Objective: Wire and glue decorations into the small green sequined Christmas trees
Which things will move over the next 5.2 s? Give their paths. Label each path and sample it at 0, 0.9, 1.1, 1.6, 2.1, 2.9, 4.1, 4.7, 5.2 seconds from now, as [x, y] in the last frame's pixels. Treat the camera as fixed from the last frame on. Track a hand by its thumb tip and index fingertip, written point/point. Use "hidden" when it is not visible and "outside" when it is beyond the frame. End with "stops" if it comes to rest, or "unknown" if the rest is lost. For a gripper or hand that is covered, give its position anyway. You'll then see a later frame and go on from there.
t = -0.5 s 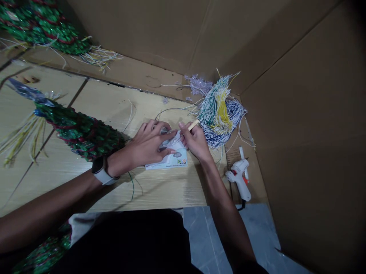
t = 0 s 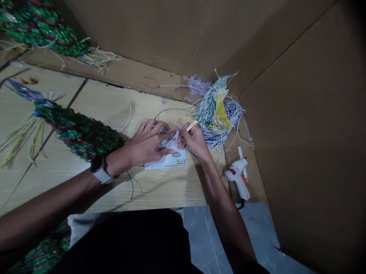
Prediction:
left hand: [173, 149]/[177, 134] [173, 151]/[176, 134] [173, 151]/[177, 134] [176, 161]/[178, 135] [175, 165]/[178, 135] [175, 167]/[177, 134] [175, 165]/[176, 135] stops
right hand: [176, 124]/[180, 134] [177, 122]/[180, 134] [177, 123]/[180, 134] [176, 122]/[179, 134] [179, 122]/[178, 136] [182, 122]/[180, 135] [176, 125]/[177, 138] [184, 121]/[180, 135] [181, 122]/[178, 137]

